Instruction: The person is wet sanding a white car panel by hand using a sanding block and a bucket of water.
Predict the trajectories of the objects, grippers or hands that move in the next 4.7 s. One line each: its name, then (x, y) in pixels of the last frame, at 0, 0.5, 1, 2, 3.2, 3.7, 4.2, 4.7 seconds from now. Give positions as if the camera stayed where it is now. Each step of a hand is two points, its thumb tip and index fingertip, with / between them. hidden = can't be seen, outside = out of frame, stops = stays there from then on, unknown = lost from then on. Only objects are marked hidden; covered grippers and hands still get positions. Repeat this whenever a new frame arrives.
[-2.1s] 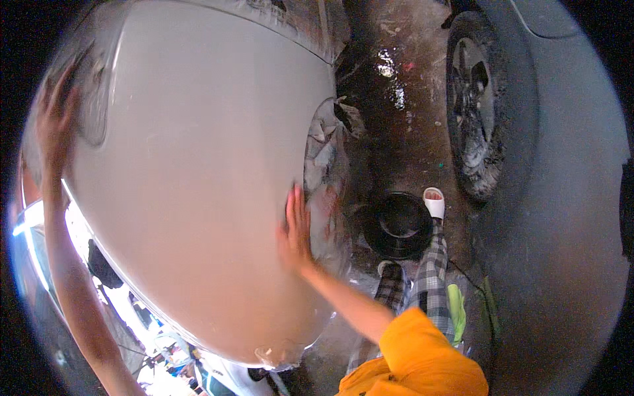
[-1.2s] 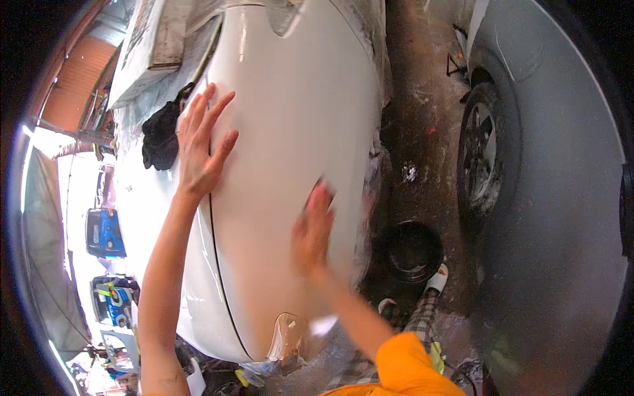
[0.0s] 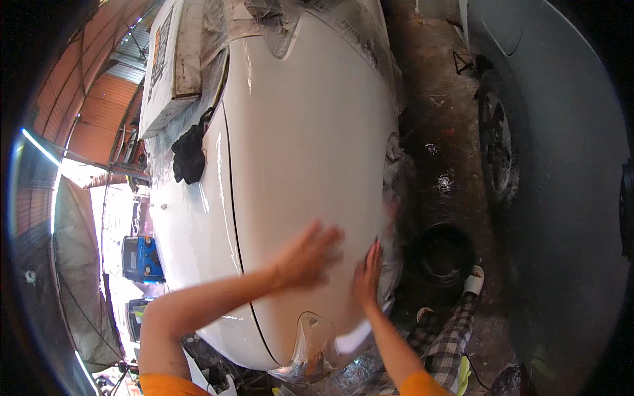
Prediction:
dark sanding block: (371, 257) (372, 147) (294, 83) hidden (345, 67) (328, 87) (423, 295) (421, 276)
left hand: (325, 262)/(339, 239) (257, 74)/(234, 55) (247, 72)/(232, 58) (309, 210)/(312, 185) (267, 63)/(252, 38) (260, 63)/(243, 43) (293, 103)/(292, 77) (312, 196)/(317, 161)
right hand: (356, 265)/(377, 243) (340, 179)/(357, 154) (263, 127)/(274, 92) (345, 302)/(363, 282) (322, 92)/(334, 72) (305, 135)/(315, 106) (422, 295)/(418, 292) (416, 279)/(422, 275)

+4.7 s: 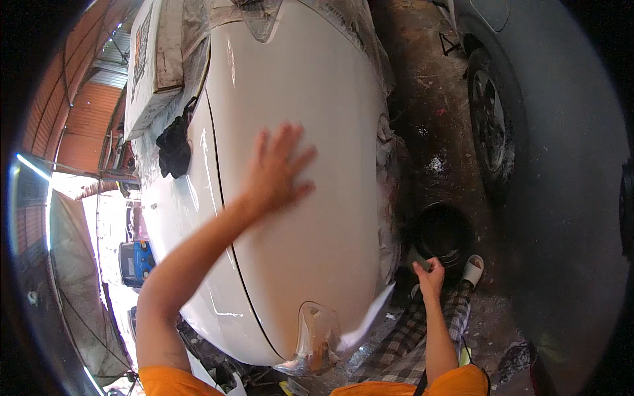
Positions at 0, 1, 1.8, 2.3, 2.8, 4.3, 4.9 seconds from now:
dark sanding block: (417, 261) (321, 202) (315, 253) (262, 172) (297, 155) (283, 53) (319, 187)
left hand: (306, 188)/(310, 153) (230, 95)/(216, 68) (225, 101)/(210, 74) (206, 91)/(205, 70) (212, 105)/(211, 80) (233, 36)/(222, 16) (230, 37)/(218, 19)
right hand: (413, 264)/(419, 260) (296, 225)/(316, 188) (303, 243)/(321, 208) (236, 201)/(246, 159) (280, 193)/(291, 160) (259, 82)/(274, 54) (307, 170)/(319, 137)

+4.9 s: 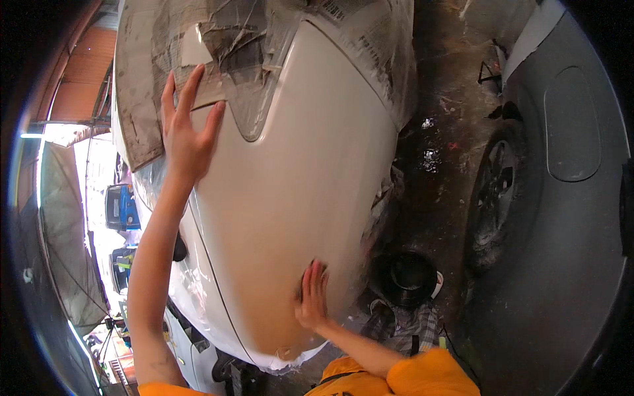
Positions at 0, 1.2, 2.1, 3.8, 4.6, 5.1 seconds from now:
dark sanding block: (311, 279) (350, 268) (343, 286) (311, 338) (300, 332) (334, 322)
left hand: (220, 100)/(201, 65) (290, 298)/(303, 282) (238, 209)/(233, 187) unknown
right hand: (303, 251)/(321, 223) (324, 281)/(345, 265) (327, 297)/(345, 283) (301, 343)/(303, 326) (298, 342)/(286, 335) (334, 330)/(341, 317)

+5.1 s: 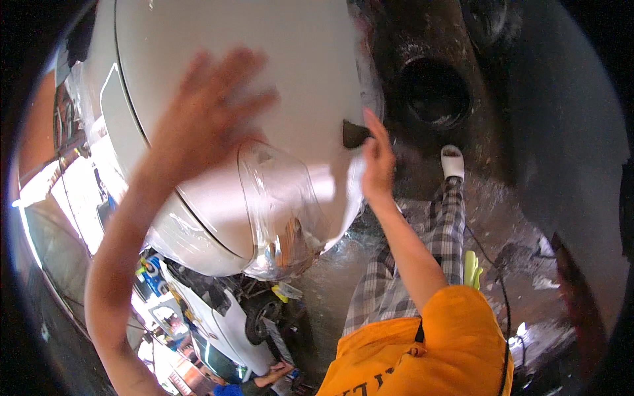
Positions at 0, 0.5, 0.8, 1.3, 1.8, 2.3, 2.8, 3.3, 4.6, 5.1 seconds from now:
dark sanding block: (356, 135) (351, 165) (331, 175) (333, 210) (351, 179) (330, 222) (341, 147) (351, 60) outside hidden
left hand: (243, 134)/(263, 93) (187, 35)/(205, 10) (180, 40)/(196, 18) (175, 40)/(190, 16) (180, 47)/(193, 25) (165, 54)/(183, 35) (168, 64)/(185, 38) (194, 56)/(207, 28) unknown
right hand: (361, 148)/(363, 124) (357, 188)/(366, 159) (319, 202)/(321, 169) (319, 223)/(320, 193) (335, 199)/(349, 174) (322, 223)/(335, 196) (321, 163)/(340, 131) (314, 78)/(343, 45) outside unknown

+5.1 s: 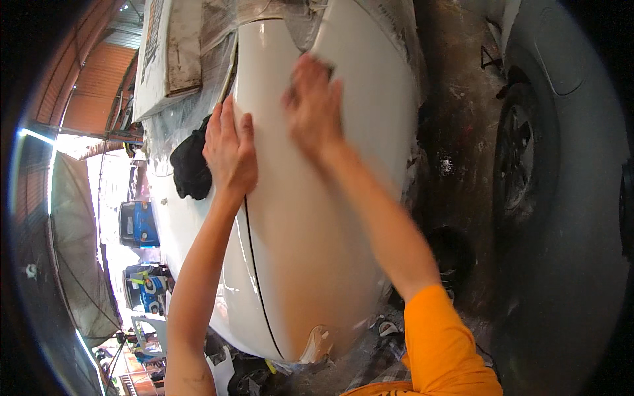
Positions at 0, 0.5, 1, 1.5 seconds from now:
dark sanding block: (312, 75) (383, 169) (355, 272) (343, 292)
left hand: (245, 116)/(226, 99) (249, 113)/(228, 96) (314, 190)/(313, 160) (288, 100)/(293, 68)
right hand: (286, 113)/(307, 72) (367, 187)/(387, 163) (349, 281)/(369, 262) (323, 299)/(343, 276)

